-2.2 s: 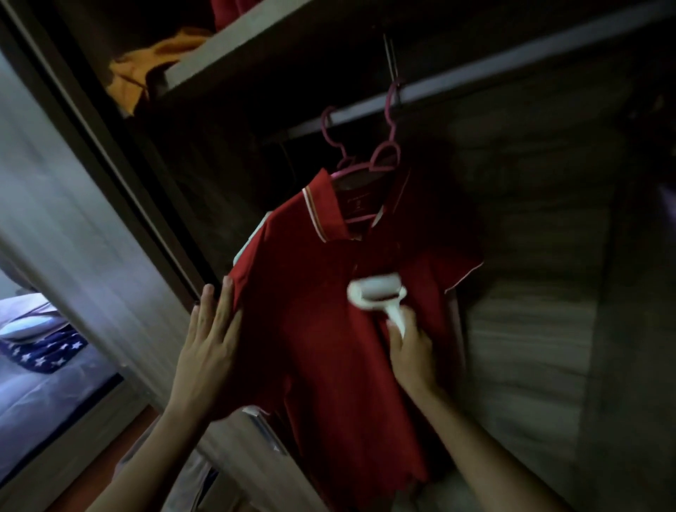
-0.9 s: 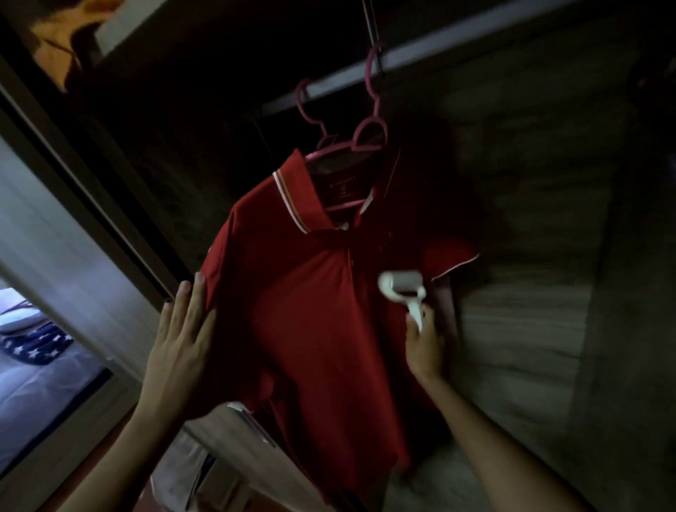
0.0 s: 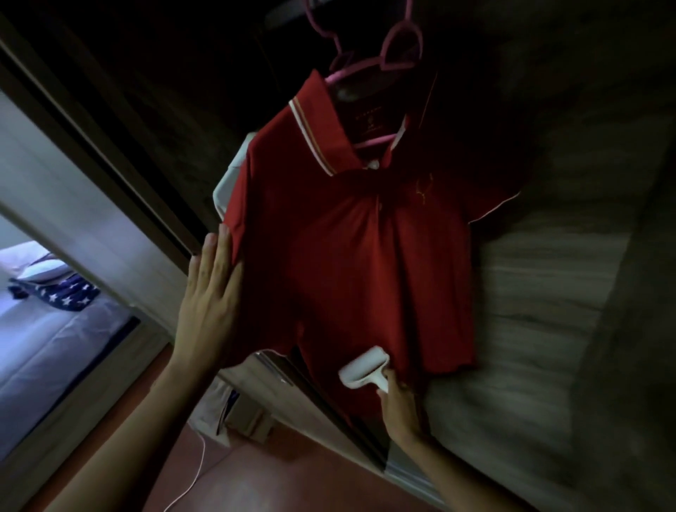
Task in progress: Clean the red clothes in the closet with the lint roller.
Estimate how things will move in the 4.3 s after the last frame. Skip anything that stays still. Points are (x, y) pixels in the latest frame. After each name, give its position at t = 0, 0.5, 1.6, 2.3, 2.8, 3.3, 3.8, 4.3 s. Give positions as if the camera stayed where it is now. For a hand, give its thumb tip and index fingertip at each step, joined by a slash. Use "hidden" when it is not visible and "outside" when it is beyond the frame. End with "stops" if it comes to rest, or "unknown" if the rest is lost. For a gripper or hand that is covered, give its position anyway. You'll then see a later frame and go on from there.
white lint roller: (367, 371) (361, 384) (400, 308) (437, 279) (442, 297) (458, 348) (460, 319) outside
red polo shirt with white trim: (354, 243) (360, 241) (363, 244) (351, 250) (352, 246) (359, 241) (405, 246) (458, 197)
left hand: (252, 320)/(241, 245) (262, 303)/(248, 246) (278, 321)/(263, 250) (273, 329)/(261, 246) (271, 299)/(263, 251) (287, 317)/(273, 255) (331, 347)/(294, 273) (401, 480)/(438, 431)
right hand: (380, 387)/(386, 366) (376, 390)/(379, 379) (418, 335)/(421, 316) (447, 306)/(452, 290) (450, 321)/(455, 306) (460, 371)/(470, 371) (452, 359)/(467, 366) outside

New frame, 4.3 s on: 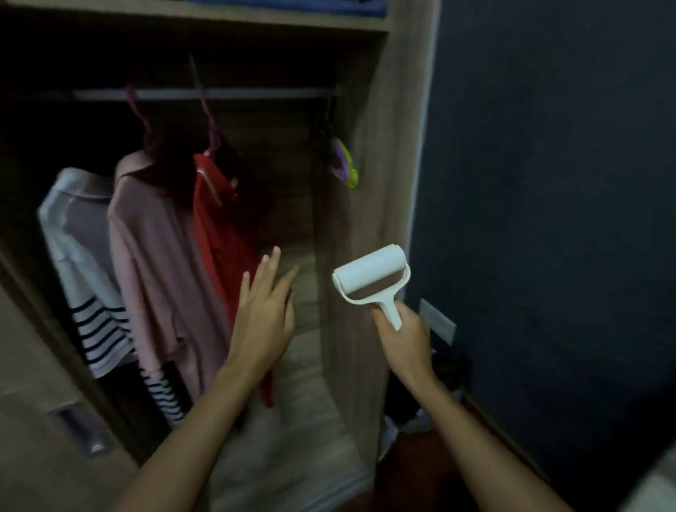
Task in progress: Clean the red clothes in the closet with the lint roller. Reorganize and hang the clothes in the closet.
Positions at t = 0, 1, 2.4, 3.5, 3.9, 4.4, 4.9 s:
white lint roller: (373, 278) outside hidden hidden hidden hidden hidden
left hand: (288, 298)/(293, 272) outside (379, 467)/(360, 430) outside outside outside outside
right hand: (375, 309)/(380, 325) outside (434, 506)/(435, 461) outside outside outside outside

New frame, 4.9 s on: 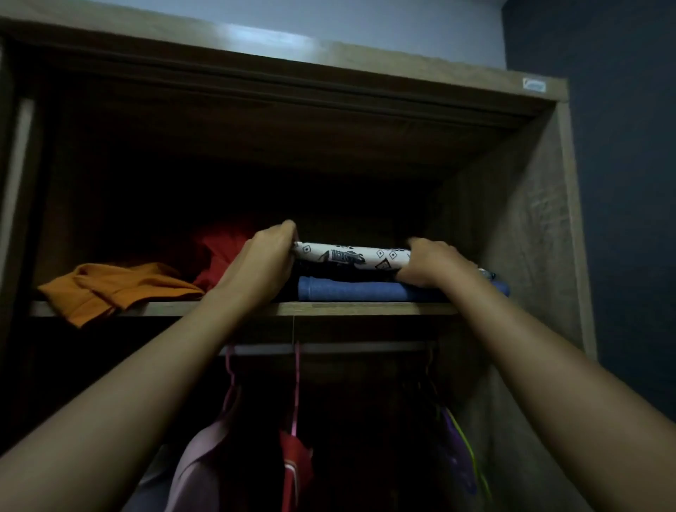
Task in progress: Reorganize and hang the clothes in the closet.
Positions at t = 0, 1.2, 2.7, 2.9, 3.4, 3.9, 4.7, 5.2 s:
folded black-and-white patterned garment: (375, 257) (391, 271) (388, 275) (371, 274) (428, 292) stops
red polo shirt with yellow trim: (220, 253) (220, 253) (220, 253) (220, 253) (210, 258) (206, 252) (308, 203) outside
left hand: (287, 246)/(293, 243) (350, 247)/(351, 256) (365, 265)/(343, 277) (346, 259)/(336, 257) (179, 285)/(163, 256) (171, 280)/(170, 273) (265, 223)/(250, 172) outside/(330, 383)
right hand: (396, 279)/(402, 254) (409, 261)/(416, 273) (388, 268)/(401, 276) (390, 267)/(405, 260) (204, 287)/(216, 230) (228, 272)/(224, 230) (327, 200)/(378, 171) (372, 408)/(389, 380)

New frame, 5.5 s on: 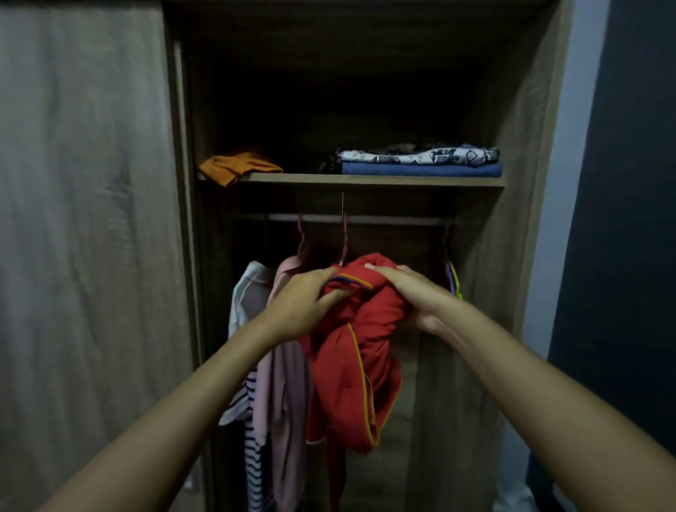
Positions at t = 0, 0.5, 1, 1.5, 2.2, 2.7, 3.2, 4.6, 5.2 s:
red polo shirt with yellow trim: (356, 348) (311, 369) (299, 377) (306, 383) (298, 411) (293, 400) (270, 384) (317, 324) (301, 322)
purple plastic hanger: (449, 278) (449, 278) (449, 278) (449, 278) (449, 278) (449, 278) (449, 278) (420, 293) (385, 261)
left hand: (355, 289)/(353, 283) (332, 280)/(334, 282) (298, 326)/(300, 309) (259, 273)/(268, 271) (294, 301)/(293, 286) (238, 285)/(244, 271) (270, 270)/(263, 276) (327, 294)/(325, 283) (312, 275)/(312, 282)
right hand: (362, 269)/(359, 274) (352, 315)/(347, 305) (343, 272)/(327, 272) (346, 280)/(360, 288) (309, 251)/(303, 270) (352, 283)/(339, 264) (364, 312)/(347, 315) (430, 260)/(431, 259) (393, 242)/(387, 244)

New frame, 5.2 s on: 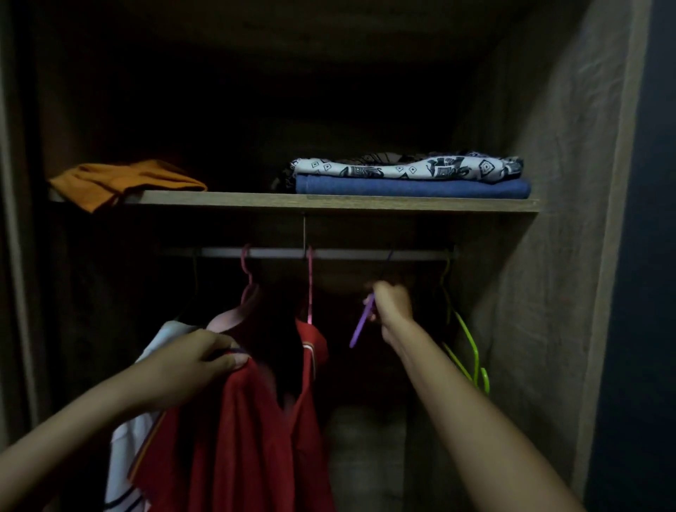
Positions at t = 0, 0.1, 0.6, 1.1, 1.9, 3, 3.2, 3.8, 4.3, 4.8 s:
red polo shirt with yellow trim: (227, 438) (208, 444) outside hidden hidden hidden hidden hidden hidden hidden
purple plastic hanger: (364, 317) (363, 316) (362, 407) (254, 400) (123, 370) (110, 486) (217, 442) (178, 437) (222, 472) (115, 475)
left hand: (248, 355)/(248, 366) (238, 351)/(250, 348) (214, 354)/(230, 368) (148, 356)/(168, 343) (45, 322)/(86, 295) (102, 379)/(134, 357) (80, 452)/(96, 438) (85, 405)/(109, 434) outside/(67, 501) (18, 460)/(38, 463)
right hand: (374, 289)/(366, 292) (373, 290)/(365, 297) (330, 333)/(334, 344) (313, 327)/(317, 368) (227, 360)/(192, 392) (162, 421)/(188, 454) (241, 362)/(255, 405) (210, 366)/(237, 404) (269, 499)/(290, 492) (303, 437)/(297, 436)

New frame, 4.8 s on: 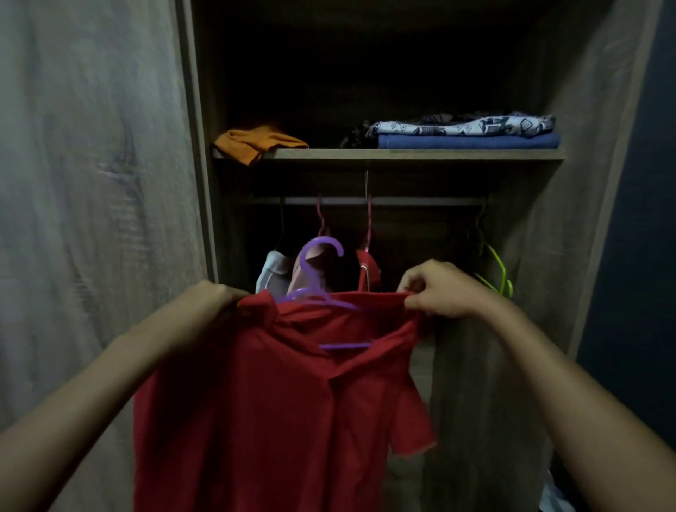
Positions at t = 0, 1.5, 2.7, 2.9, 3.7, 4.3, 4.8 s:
red polo shirt with yellow trim: (285, 401) (364, 397) (411, 313) (414, 321) stops
purple plastic hanger: (314, 306) (399, 280) (406, 203) (406, 205) hidden hidden hidden
orange garment: (255, 143) (255, 143) (255, 143) (255, 143) (255, 143) (271, 128) (290, 199)
left hand: (243, 308)/(251, 312) (342, 309)/(341, 317) (362, 298)/(363, 253) (358, 306)/(361, 258) (274, 128)/(260, 115) (273, 139)/(267, 132) (272, 178)/(220, 158)
right hand: (401, 302)/(397, 303) (349, 293)/(344, 323) (409, 260)/(412, 250) (410, 291)/(421, 250) (284, 122)/(285, 109) (278, 140)/(284, 134) (316, 246)/(312, 225)

